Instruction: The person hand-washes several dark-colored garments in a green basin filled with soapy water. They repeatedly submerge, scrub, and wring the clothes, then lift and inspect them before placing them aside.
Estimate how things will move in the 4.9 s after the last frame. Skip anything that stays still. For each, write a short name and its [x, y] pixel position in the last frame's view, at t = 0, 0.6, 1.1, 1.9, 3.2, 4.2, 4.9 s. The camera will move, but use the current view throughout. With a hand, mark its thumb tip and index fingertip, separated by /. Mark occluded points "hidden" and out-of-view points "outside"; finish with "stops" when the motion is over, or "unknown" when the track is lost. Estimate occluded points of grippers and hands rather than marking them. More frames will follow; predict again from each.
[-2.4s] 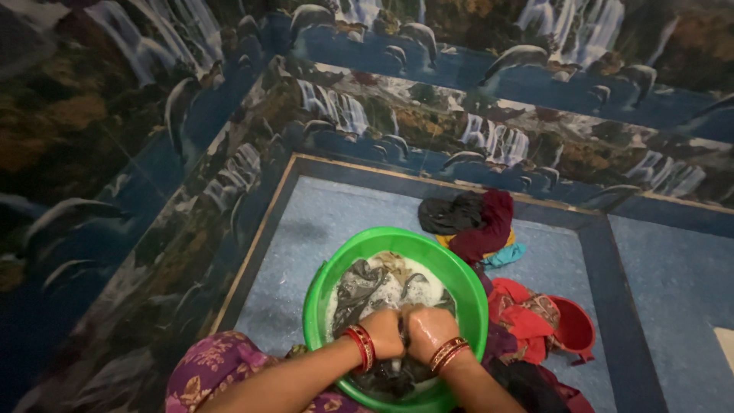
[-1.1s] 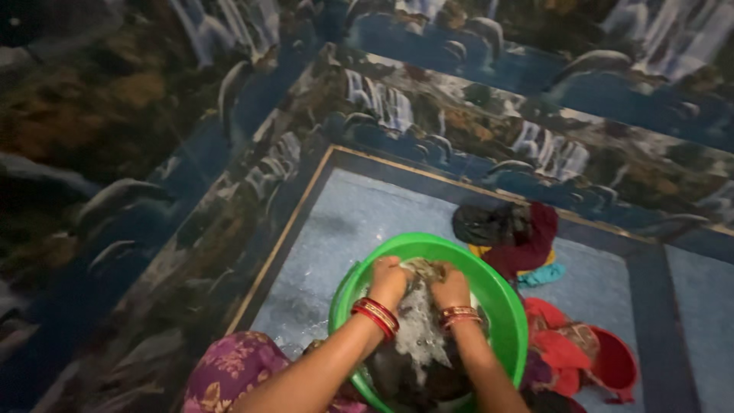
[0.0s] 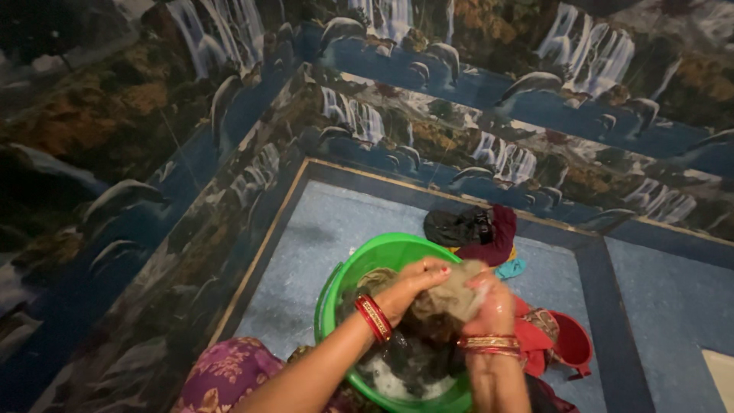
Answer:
khaki garment: [445, 303] [539, 219] [417, 333] [400, 304] [427, 323] [437, 318] [514, 214]
left hand: [443, 273]/[453, 270] [436, 278]/[430, 230] [398, 312]/[406, 289] [390, 351]/[392, 318] [436, 331]/[423, 280] [475, 257]/[472, 247] [449, 306]/[458, 235]
right hand: [472, 278]/[464, 266] [577, 224]/[569, 209] [444, 311]/[450, 297] [403, 337]/[406, 335] [449, 286]/[448, 290] [453, 286]/[455, 268] [627, 126]/[645, 89]

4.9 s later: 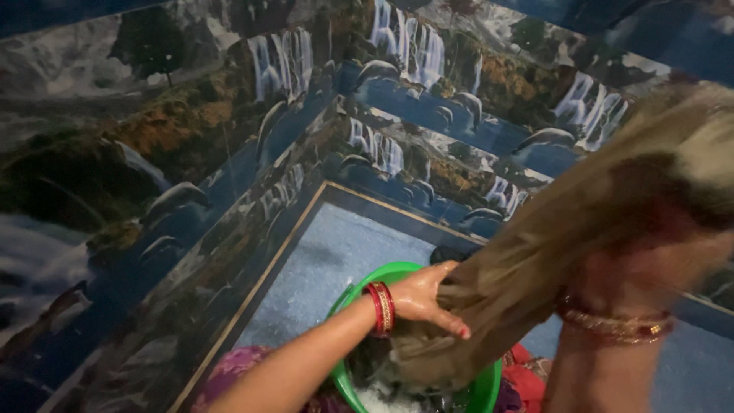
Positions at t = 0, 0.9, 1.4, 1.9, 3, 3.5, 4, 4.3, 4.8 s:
khaki garment: [539, 252] [425, 361] [416, 342] [410, 321] [398, 340] [404, 347] [424, 372] [419, 352] [416, 353]
left hand: [465, 336]/[475, 269] [422, 348]/[425, 338] [392, 377]/[398, 359] [385, 389]/[383, 375] [396, 319]/[385, 314] outside/[445, 406] [415, 327]/[405, 322] [407, 315]/[410, 327] [423, 304]/[434, 301]
right hand: [647, 186]/[663, 155] [441, 344]/[454, 322] [406, 368]/[411, 360] [397, 380]/[399, 372] [392, 312]/[391, 305] [424, 356]/[428, 342] [511, 324]/[505, 328] [411, 361]/[413, 348] [418, 347]/[408, 342]

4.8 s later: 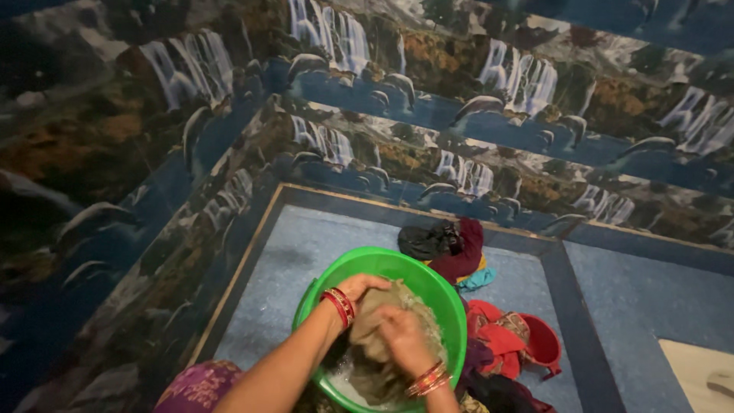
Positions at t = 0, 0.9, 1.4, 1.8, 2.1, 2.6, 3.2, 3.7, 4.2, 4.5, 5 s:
khaki garment: [384, 333] [393, 333] [397, 331] [397, 331] [403, 319] [405, 323] [404, 326] [379, 314] [390, 309] [383, 305] [384, 297]
left hand: [386, 284]/[396, 280] [379, 257]/[384, 275] [386, 292]/[390, 303] [382, 297]/[385, 305] [365, 262]/[362, 287] [371, 277]/[370, 294] [426, 313]/[427, 321] [349, 260]/[357, 270] [365, 262]/[369, 281] [392, 274]/[400, 290] [380, 252]/[387, 260]
right hand: [383, 326]/[374, 324] [415, 297]/[415, 282] [402, 282]/[395, 287] [404, 282]/[398, 289] [376, 303]/[373, 308] [380, 298]/[377, 300] [428, 270]/[428, 266] [374, 304]/[380, 303] [374, 308]/[372, 316] [412, 285]/[410, 292] [367, 321]/[377, 294]

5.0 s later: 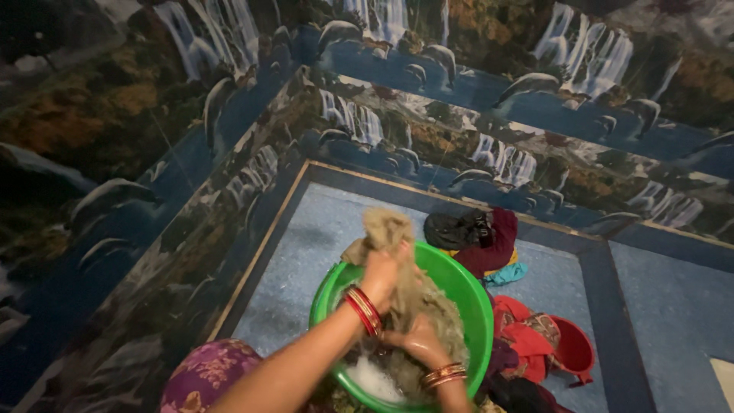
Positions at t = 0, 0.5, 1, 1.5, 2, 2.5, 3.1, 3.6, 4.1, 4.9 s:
khaki garment: [407, 293] [395, 294] [392, 298] [397, 300] [416, 310] [407, 309] [381, 289] [394, 285] [395, 309] [422, 316]
left hand: [406, 245]/[413, 254] [397, 270]/[408, 279] [401, 283]/[415, 286] [409, 274]/[423, 279] [436, 305]/[432, 292] [391, 347]/[400, 294] [389, 338]/[393, 310] [386, 349]/[385, 324] [393, 352]/[390, 330] [450, 287]/[456, 237]
right hand: [387, 315]/[400, 288] [415, 280]/[414, 281] [427, 290]/[422, 287] [434, 290]/[426, 296] [457, 271]/[454, 266] [398, 338]/[406, 314] [391, 336]/[393, 330] [401, 333]/[406, 323] [418, 291]/[428, 287] [453, 246]/[456, 230]

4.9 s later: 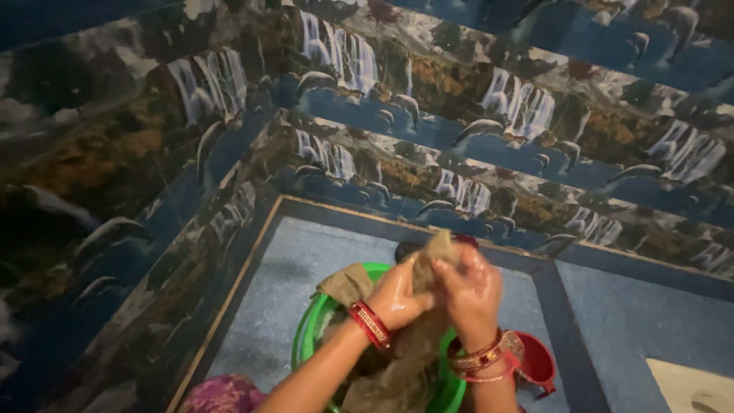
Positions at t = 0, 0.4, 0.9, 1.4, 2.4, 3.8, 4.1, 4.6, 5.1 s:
khaki garment: [411, 327] [386, 324] [372, 343] [392, 335] [394, 323] [363, 327] [361, 322] [381, 335] [372, 329]
left hand: [433, 298]/[434, 254] [413, 263]/[410, 240] [369, 311]/[368, 298] [449, 332]/[449, 281] [398, 274]/[405, 274] [394, 314]/[401, 329] [395, 296]/[406, 305] [439, 339]/[445, 329] [364, 261]/[366, 262]
right hand: [435, 261]/[436, 247] [430, 282]/[433, 274] [414, 355]/[419, 355] [457, 299]/[450, 296] [445, 319]/[436, 311] [413, 308]/[408, 321] [395, 317]/[397, 324] [435, 288]/[429, 292] [391, 312]/[394, 297]

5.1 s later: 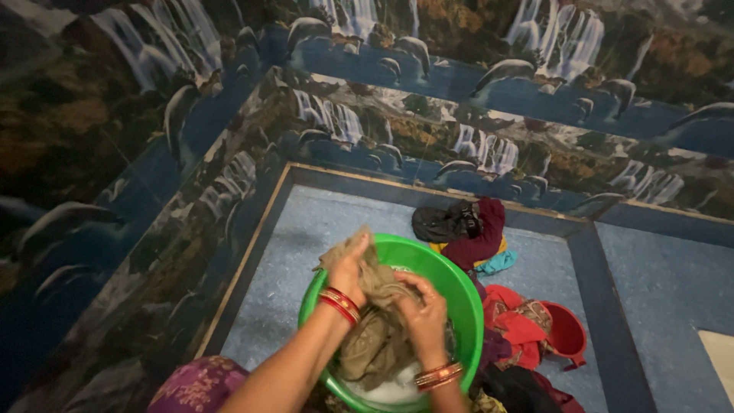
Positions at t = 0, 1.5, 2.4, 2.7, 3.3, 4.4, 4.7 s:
khaki garment: [373, 312] [371, 317] [366, 299] [373, 298] [387, 316] [389, 319] [385, 322]
left hand: [366, 239]/[368, 238] [364, 269]/[365, 247] [351, 244]/[340, 252] [365, 267]/[363, 264] [395, 355]/[388, 311] [381, 353]/[375, 321] [367, 356]/[371, 345]
right hand: [392, 295]/[395, 280] [354, 349]/[372, 300] [356, 344]/[357, 338] [368, 337]/[375, 324] [397, 330]/[416, 323] [394, 339]/[399, 327] [369, 352]/[376, 348]

